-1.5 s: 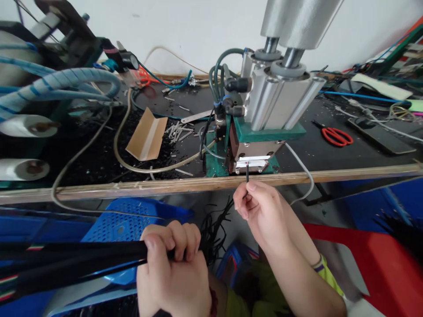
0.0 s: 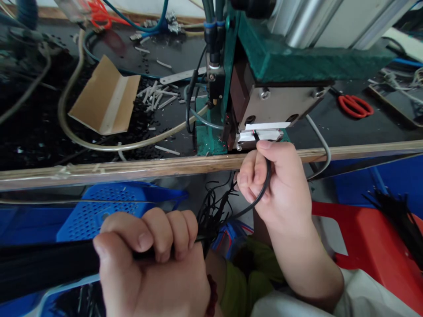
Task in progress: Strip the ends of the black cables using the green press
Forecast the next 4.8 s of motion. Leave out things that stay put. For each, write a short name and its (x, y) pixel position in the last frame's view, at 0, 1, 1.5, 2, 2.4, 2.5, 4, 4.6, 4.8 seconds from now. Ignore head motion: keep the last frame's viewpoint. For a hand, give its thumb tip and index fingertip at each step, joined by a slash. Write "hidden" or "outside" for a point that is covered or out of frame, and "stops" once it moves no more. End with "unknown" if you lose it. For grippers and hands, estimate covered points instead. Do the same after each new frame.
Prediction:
bundle of black cables: (59, 264) (61, 256) outside (48, 273) (6, 287) outside (103, 264) (103, 256) (92, 260)
single black cable: (264, 154) (263, 153) (257, 157) (191, 234) (184, 238) (183, 235) (265, 155) (264, 152) (263, 151)
left hand: (99, 214)/(147, 251) (110, 213)/(152, 247) (117, 215)/(152, 251) (165, 227)/(181, 212) (153, 215)/(166, 222) (151, 214)/(161, 221) (166, 209)/(177, 217) (169, 203)/(183, 212) (167, 206)/(183, 215)
right hand: (254, 135)/(261, 185) (251, 136)/(259, 183) (247, 153)/(248, 204) (185, 244)/(215, 266) (180, 256)/(200, 276) (178, 255)/(195, 271) (257, 143)/(265, 187) (255, 138)/(260, 181) (254, 141)/(259, 180)

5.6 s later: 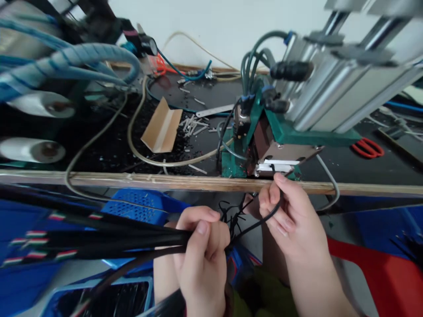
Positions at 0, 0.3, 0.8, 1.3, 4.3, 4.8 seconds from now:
bundle of black cables: (135, 240) (136, 242) (121, 262) (112, 268) (143, 249) (161, 230)
single black cable: (278, 183) (247, 225) (208, 264) (203, 259) (217, 256) (226, 251)
red-handled scissors: (366, 148) (366, 148) (366, 148) (366, 148) (269, 313) (260, 305)
left hand: (204, 217)/(220, 223) (200, 221)/(213, 221) (198, 248)/(212, 242) (185, 237)/(193, 240) (215, 241)/(220, 237) (220, 239)/(225, 242)
right hand: (275, 174)/(271, 205) (237, 230)/(235, 262) (190, 286)/outside (205, 266)/(218, 291) (258, 268)/(273, 290) unknown

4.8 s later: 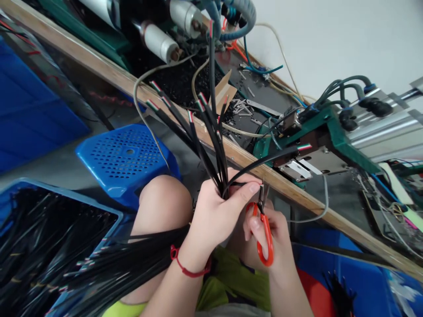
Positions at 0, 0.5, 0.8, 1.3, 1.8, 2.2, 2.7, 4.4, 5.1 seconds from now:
bundle of black cables: (211, 158) (229, 166) (232, 166) (235, 167) (234, 167) (235, 168) (234, 169) (205, 160) (192, 156)
single black cable: (260, 191) (265, 192) (265, 192) (266, 192) (265, 190) (267, 190) (266, 190) (256, 198) (243, 190)
red-handled scissors: (273, 228) (270, 227) (270, 226) (271, 225) (270, 224) (270, 224) (271, 224) (354, 198) (354, 198)
left hand: (258, 182)/(262, 186) (265, 185)/(266, 189) (264, 187)/(265, 190) (263, 187)/(265, 191) (264, 187)/(266, 190) (265, 188)/(265, 192) (265, 188)/(264, 193) (254, 175)/(246, 182) (246, 177)/(237, 181)

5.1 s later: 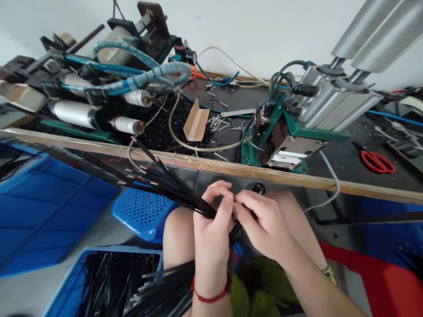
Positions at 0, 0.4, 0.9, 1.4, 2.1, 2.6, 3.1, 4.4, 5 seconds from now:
bundle of black cables: (182, 194) (178, 201) (170, 203) (195, 200) (201, 192) (205, 190) (204, 188) (206, 183) (186, 183)
single black cable: (235, 204) (241, 208) (264, 201) (282, 167) (282, 166) (283, 162) (287, 163) (287, 162) (284, 165)
left hand: (232, 192)/(229, 197) (221, 185)/(222, 189) (211, 191)/(212, 192) (223, 188)/(213, 194) (223, 187)/(215, 192) (226, 185)/(216, 189) (224, 181)/(218, 187) (227, 180)/(226, 184) (225, 185)/(230, 187)
right hand: (233, 202)/(236, 218) (247, 214)/(246, 230) (264, 213)/(257, 222) (281, 174)/(274, 184) (279, 172)/(275, 185) (282, 159)/(277, 180) (282, 160)/(283, 178) (283, 159)/(284, 177) (281, 162)/(278, 183)

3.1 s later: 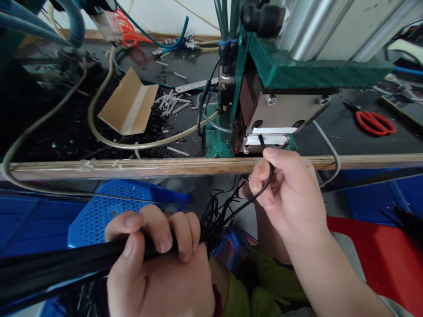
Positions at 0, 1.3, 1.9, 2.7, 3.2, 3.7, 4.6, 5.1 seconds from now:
bundle of black cables: (69, 266) (75, 251) (30, 257) (65, 280) (80, 263) (45, 282) hidden hidden
single black cable: (266, 153) (265, 151) (262, 158) (201, 251) (204, 251) (208, 242) (256, 209) hidden
single black cable: hidden hidden hidden (158, 305) (162, 262) (117, 285) hidden (124, 199)
left hand: (147, 218)/(139, 230) (155, 211)/(155, 220) (157, 218)/(166, 221) (177, 238)/(191, 232) (185, 226)/(195, 226) (158, 224)/(178, 227) unknown
right hand: (259, 148)/(263, 178) (260, 147)/(265, 178) (255, 156)/(256, 187) (206, 263)/(229, 305) (212, 257)/(241, 302) (213, 256)/(248, 298) (262, 199)/(251, 210) (244, 224)/(269, 243)

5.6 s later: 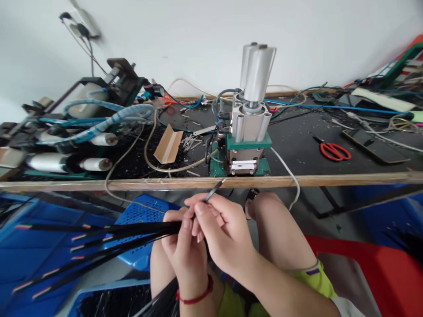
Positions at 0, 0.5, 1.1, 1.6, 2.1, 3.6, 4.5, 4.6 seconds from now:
bundle of black cables: (132, 235) (135, 226) (149, 220) (148, 220) (149, 221) (149, 218) (149, 224) (151, 226)
single black cable: (211, 193) (240, 180) (241, 180) (242, 178) (241, 175) (240, 175) (211, 206) (204, 211)
left hand: (186, 216)/(192, 226) (173, 205)/(187, 230) (174, 202)/(185, 226) (175, 202)/(183, 226) (176, 202)/(184, 226) (179, 203)/(188, 221) (187, 205)/(200, 208) (189, 207)/(201, 204)
right hand: (196, 203)/(183, 207) (234, 187)/(220, 192) (238, 187)/(231, 200) (238, 183)/(237, 196) (239, 176)/(239, 193) (239, 175)/(237, 190) (207, 214)/(208, 232) (204, 219)/(205, 235)

